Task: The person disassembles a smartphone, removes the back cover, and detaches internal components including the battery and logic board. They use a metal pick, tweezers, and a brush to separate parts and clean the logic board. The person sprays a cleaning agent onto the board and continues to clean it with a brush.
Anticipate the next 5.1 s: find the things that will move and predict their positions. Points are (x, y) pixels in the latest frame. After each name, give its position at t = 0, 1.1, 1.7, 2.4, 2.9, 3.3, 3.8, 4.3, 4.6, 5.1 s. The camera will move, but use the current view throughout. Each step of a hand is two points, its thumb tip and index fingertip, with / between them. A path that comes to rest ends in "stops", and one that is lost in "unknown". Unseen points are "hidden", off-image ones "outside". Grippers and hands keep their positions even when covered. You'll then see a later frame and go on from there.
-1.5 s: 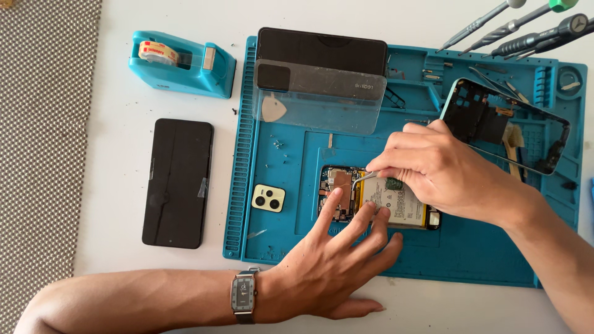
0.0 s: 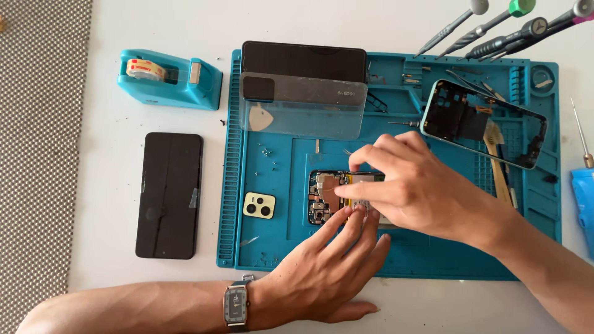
silver battery with yellow edges: (366, 198) (380, 208) (390, 204) (380, 200) (379, 208) (379, 211) (389, 195) (384, 203) (385, 201) (371, 204)
left hand: (377, 311)/(382, 238) (379, 305)/(377, 238) (377, 308)/(378, 240) (378, 304)/(377, 239) (377, 307)/(380, 266) (367, 310)/(362, 294) (365, 308)/(363, 293) (365, 305)/(369, 286) (371, 287)/(364, 246) (369, 288)/(360, 263)
right hand: (367, 205)/(341, 193) (364, 195)/(334, 185) (378, 185)/(358, 172) (363, 210)/(350, 164) (361, 186)/(366, 177) (365, 189)/(367, 182) (388, 168)/(389, 161) (373, 199)/(366, 170) (375, 196)/(366, 170) (361, 226)/(350, 191)

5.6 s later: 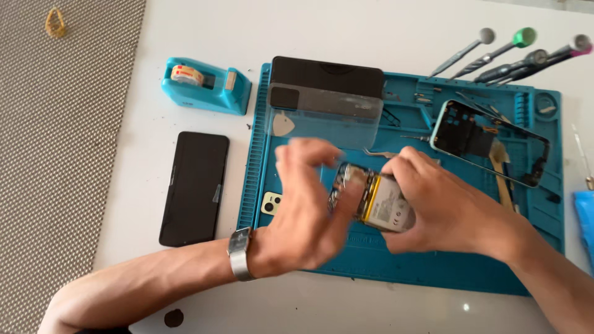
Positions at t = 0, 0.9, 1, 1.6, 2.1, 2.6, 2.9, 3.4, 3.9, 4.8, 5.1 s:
opened smartphone chassis: (373, 199) (381, 240) (380, 243) (368, 247) (366, 231) (370, 216) stops
silver battery with yellow edges: (388, 204) (375, 252) (373, 255) (361, 261) (363, 250) (368, 238) stops
curved metal tweezers: (394, 156) (394, 156) (394, 156) (394, 156) (422, 182) (411, 198) (412, 205) (412, 205) (410, 205) (411, 192) (414, 195)
logic board with copper shield: (349, 187) (375, 187) (370, 191) (356, 202) (352, 194) (350, 185) stops
left hand: (353, 190)/(339, 158) (375, 213)/(387, 220) (374, 203)/(389, 227) (367, 213)/(383, 217) (365, 203)/(385, 204) (356, 194)/(380, 187) (356, 196)/(381, 188) (356, 196)/(364, 164) (356, 196)/(371, 172) (354, 195)/(377, 183) (353, 194)/(376, 182)
right hand: (389, 241)/(391, 187) (429, 204)/(417, 193) (422, 210)/(409, 201) (409, 183)/(414, 149) (421, 196)/(432, 166) (409, 202)/(412, 180) (407, 207)/(408, 183) (408, 207)/(408, 181) (404, 207)/(404, 181) (412, 198)/(403, 177) (411, 198)/(404, 178)

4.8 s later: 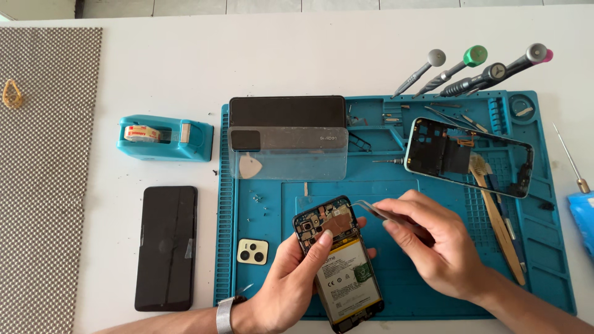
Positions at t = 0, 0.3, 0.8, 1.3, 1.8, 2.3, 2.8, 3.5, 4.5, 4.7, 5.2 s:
opened smartphone chassis: (339, 264) (336, 263) (337, 263) (338, 264) (339, 267) (339, 268) (339, 266) (339, 266) (395, 255) (398, 257) (340, 247)
silver battery with yellow edges: (346, 279) (345, 278) (346, 277) (346, 279) (348, 282) (347, 283) (346, 281) (346, 281) hidden hidden (334, 265)
curved metal tweezers: (390, 218) (393, 221) (394, 227) (395, 228) (389, 230) (397, 227) (392, 219) (390, 200) (398, 214) (400, 212) (407, 218)
logic board with copper shield: (325, 221) (323, 219) (324, 219) (325, 220) (326, 223) (325, 223) (327, 222) (326, 222) hidden hidden (356, 198)
left hand: (325, 234)/(350, 216) (324, 233)/(349, 216) (327, 235)/(352, 221) (327, 237)/(351, 221) (327, 239)/(352, 223) (325, 237)/(351, 222) (326, 235)/(354, 219) (326, 234)/(353, 218) (401, 284)/(406, 198) (409, 286)/(405, 195) (351, 252)/(376, 223)
right hand: (388, 228)/(376, 207) (386, 228)/(376, 209) (385, 232)/(378, 212) (385, 234)/(378, 211) (387, 236)/(379, 212) (390, 234)/(378, 215) (394, 228)/(379, 217) (403, 215)/(391, 201) (446, 202)/(366, 205) (449, 200)/(373, 206) (406, 228)/(374, 215)

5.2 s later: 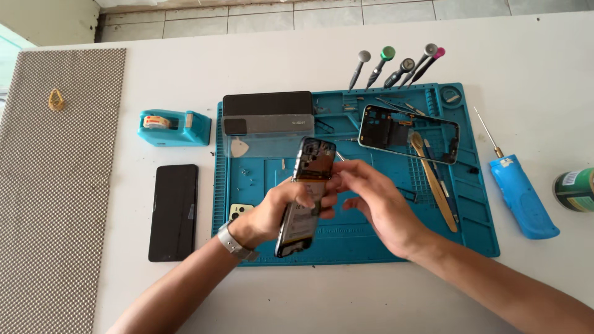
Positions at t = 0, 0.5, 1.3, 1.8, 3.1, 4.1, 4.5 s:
curved metal tweezers: (343, 159) (351, 170) (341, 190) (359, 167) (365, 166) (360, 163) (360, 163)
logic board with copper shield: (316, 159) (305, 167) (309, 166) (307, 170) (313, 174) stops
left hand: (312, 198)/(334, 180) (310, 178)/(331, 167) (273, 161)/(330, 166) (266, 161)/(330, 165) (281, 164)/(338, 175) stops
right hand: (352, 175)/(331, 172) (354, 181)/(366, 178) (341, 198)/(336, 181) (358, 173)/(354, 157) (371, 167)/(359, 167) (364, 167)/(354, 164) (363, 168)/(351, 163)

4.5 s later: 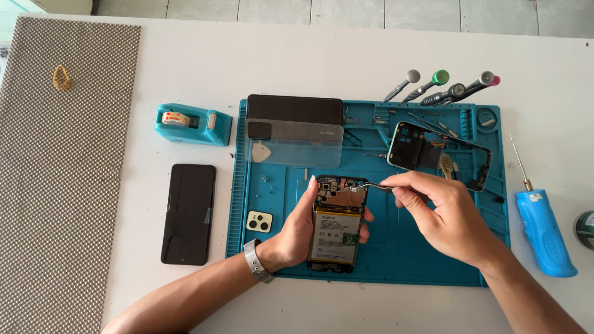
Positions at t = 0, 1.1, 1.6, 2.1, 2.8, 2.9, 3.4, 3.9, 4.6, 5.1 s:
curved metal tweezers: (392, 189) (381, 206) (378, 200) (377, 198) (386, 204) (385, 205) (400, 197) (397, 187) (388, 182) (390, 182)
logic board with copper shield: (341, 192) (333, 183) (332, 185) (334, 186) (343, 192) (344, 192) (348, 197) (357, 192) (347, 180) (337, 187)
left hand: (313, 180)/(364, 198) (304, 171)/(361, 191) (302, 173)/(358, 193) (301, 174)/(357, 188) (340, 216)/(360, 195) (341, 212)/(360, 196) (344, 219)/(366, 197) (347, 209)/(361, 188) (346, 201)/(333, 178) (338, 194)/(332, 181)
right hand: (394, 195)/(382, 187) (382, 218)/(375, 198) (385, 205)/(370, 200) (384, 202)/(374, 202) (369, 212)/(368, 172) (367, 213)/(366, 171) (378, 199)/(381, 200) (380, 190)/(381, 188) (370, 186)/(370, 180) (378, 187)/(370, 183)

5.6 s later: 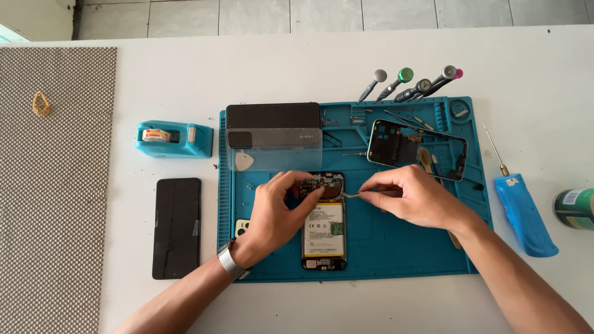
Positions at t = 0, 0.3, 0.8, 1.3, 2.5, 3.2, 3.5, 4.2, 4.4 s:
opened smartphone chassis: (324, 221) (324, 221) (324, 221) (324, 221) (321, 223) (342, 225) stops
silver battery with yellow edges: (324, 230) (324, 230) (324, 230) (324, 230) (325, 231) (343, 238) stops
curved metal tweezers: (376, 194) (375, 196) (374, 193) (376, 197) (323, 215) (360, 209) (374, 181) (359, 189) (355, 190)
logic board with copper shield: (320, 186) (319, 188) (319, 189) (317, 188) (287, 159) (308, 209) (325, 208) (300, 155) (298, 155)
left hand: (320, 194)/(312, 183) (321, 196)/(313, 184) (322, 197)/(314, 184) (320, 196)/(313, 184) (281, 168)/(281, 150) (311, 216)/(317, 220) (313, 201)/(337, 203) (283, 170)/(283, 157) (282, 170)/(280, 154)
right hand: (364, 200)/(359, 196) (362, 203)/(357, 200) (362, 199)/(357, 198) (366, 204)/(359, 203) (339, 254)/(324, 203) (317, 227)/(351, 212) (329, 209)/(363, 194) (356, 188)/(384, 193) (349, 199)/(374, 190)

